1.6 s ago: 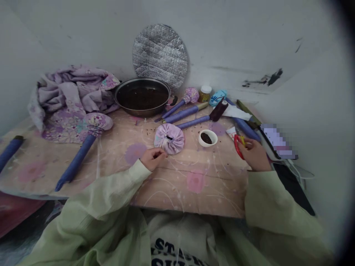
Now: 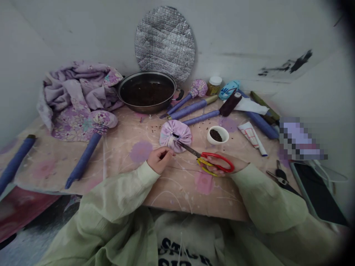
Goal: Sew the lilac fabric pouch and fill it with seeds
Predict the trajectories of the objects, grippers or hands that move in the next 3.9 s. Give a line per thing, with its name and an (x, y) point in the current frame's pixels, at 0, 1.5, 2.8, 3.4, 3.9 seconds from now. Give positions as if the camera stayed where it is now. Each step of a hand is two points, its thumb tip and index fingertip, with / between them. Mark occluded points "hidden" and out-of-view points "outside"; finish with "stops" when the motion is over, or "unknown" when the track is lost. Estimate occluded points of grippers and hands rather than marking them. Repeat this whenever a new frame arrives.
right hand: (205, 157)/(201, 167) (201, 152)/(198, 162) (201, 151)/(198, 163) (201, 154)/(196, 167) (203, 150)/(199, 166)

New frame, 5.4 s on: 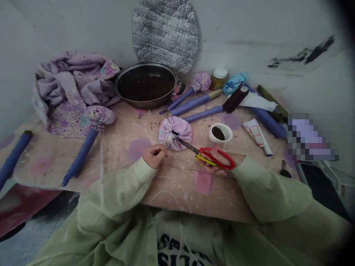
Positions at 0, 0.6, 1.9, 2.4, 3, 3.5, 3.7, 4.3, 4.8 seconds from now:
scissors with red and yellow handles: (200, 153) (197, 151) hidden (198, 155) (267, 145) (271, 147) (273, 146) (282, 149) (282, 149)
sewing needle with dark thread: (167, 154) (167, 154) (167, 155) (167, 155) (166, 157) (166, 164) (172, 167) (229, 158) (239, 145)
left hand: (165, 151)/(166, 157) (165, 152)/(166, 158) (165, 152)/(166, 158) (165, 152)/(166, 159) (166, 153)/(166, 161) (165, 157)/(164, 168) (172, 159)/(169, 169) (228, 155)/(217, 168) (225, 147)/(219, 160)

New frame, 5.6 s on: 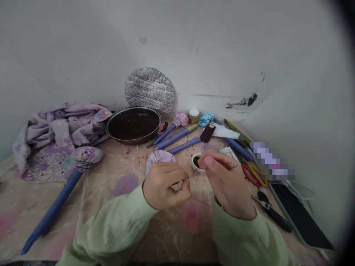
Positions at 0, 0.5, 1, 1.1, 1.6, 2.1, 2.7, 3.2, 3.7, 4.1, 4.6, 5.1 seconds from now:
sewing needle with dark thread: (192, 173) (195, 174) (185, 173) (184, 175) (184, 178) (185, 175) (184, 172) (183, 172) (183, 171) (189, 166) (193, 166) (192, 167)
left hand: (185, 179)/(186, 188) (188, 179)/(187, 189) (179, 169)/(177, 179) (177, 170)/(175, 179) (185, 174)/(182, 179) (183, 170)/(182, 174) (181, 172)/(183, 170) (182, 169)/(183, 172) (181, 168)/(181, 170) (189, 166)/(190, 169) (197, 170)/(196, 169) (194, 169)/(189, 172)
right hand: (203, 159)/(204, 156) (210, 163)/(206, 165) (191, 171)/(193, 164) (188, 174)/(191, 166) (178, 181)/(178, 189) (173, 179)/(171, 183) (184, 168)/(185, 170) (183, 170)/(183, 170) (184, 170)/(183, 170) (194, 163)/(194, 162) (197, 161)/(196, 163) (197, 163)/(194, 164)

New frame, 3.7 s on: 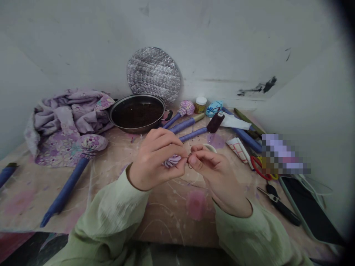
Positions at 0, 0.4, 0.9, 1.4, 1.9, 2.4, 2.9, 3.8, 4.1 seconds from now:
sewing needle with dark thread: (188, 160) (195, 155) (199, 155) (198, 156) (193, 158) stops
left hand: (185, 157)/(186, 159) (195, 155)/(195, 159) (204, 159)/(202, 159) (200, 158)/(194, 161) (195, 157)/(190, 164) (199, 160)/(188, 160) (194, 160)/(190, 159) (196, 156)/(192, 160) (195, 157)/(191, 161)
right hand: (189, 159)/(188, 159) (201, 151)/(200, 151) (204, 149)/(203, 151) (204, 151)/(200, 153) (200, 158)/(195, 158) (196, 157)/(195, 156) (197, 157)/(198, 159) stops

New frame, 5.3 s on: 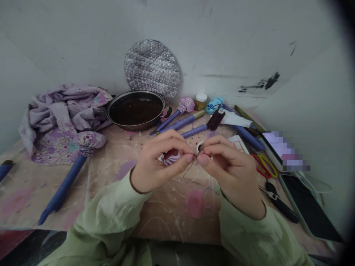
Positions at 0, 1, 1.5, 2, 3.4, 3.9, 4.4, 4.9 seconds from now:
sewing needle with dark thread: (195, 157) (196, 158) (195, 160) (194, 163) (199, 159) (202, 157) (204, 154) (207, 155)
left hand: (195, 157)/(196, 156) (195, 158)/(195, 158) (193, 161)/(191, 167) (197, 157)/(197, 166) (204, 161)/(199, 161) (201, 163)/(197, 168) (201, 161)/(196, 170) (202, 164)/(197, 172)
right hand: (198, 156)/(199, 159) (198, 155)/(199, 159) (203, 154)/(203, 157) (198, 164)/(195, 162) (200, 154)/(199, 149) (207, 150)/(207, 147) (212, 146)/(211, 146) (217, 143)/(215, 142)

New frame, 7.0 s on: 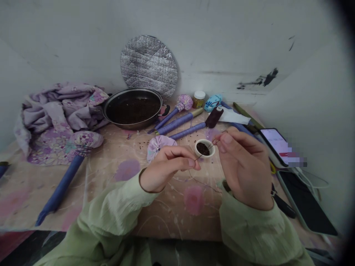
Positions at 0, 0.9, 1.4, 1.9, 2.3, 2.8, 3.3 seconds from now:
sewing needle with dark thread: (204, 153) (194, 148) (188, 149) (192, 148) (198, 148) (190, 153) (198, 153)
left hand: (198, 164)/(197, 170) (194, 147)/(197, 159) (187, 144)/(193, 144) (179, 142)/(188, 142) (183, 150)/(184, 137) (179, 150)/(188, 131) (198, 158)/(198, 159)
right hand: (220, 138)/(226, 138) (203, 152)/(202, 148) (194, 152)/(192, 151) (198, 147)/(196, 147) (199, 142)/(191, 152) (193, 155)/(185, 145) (203, 149)/(203, 145)

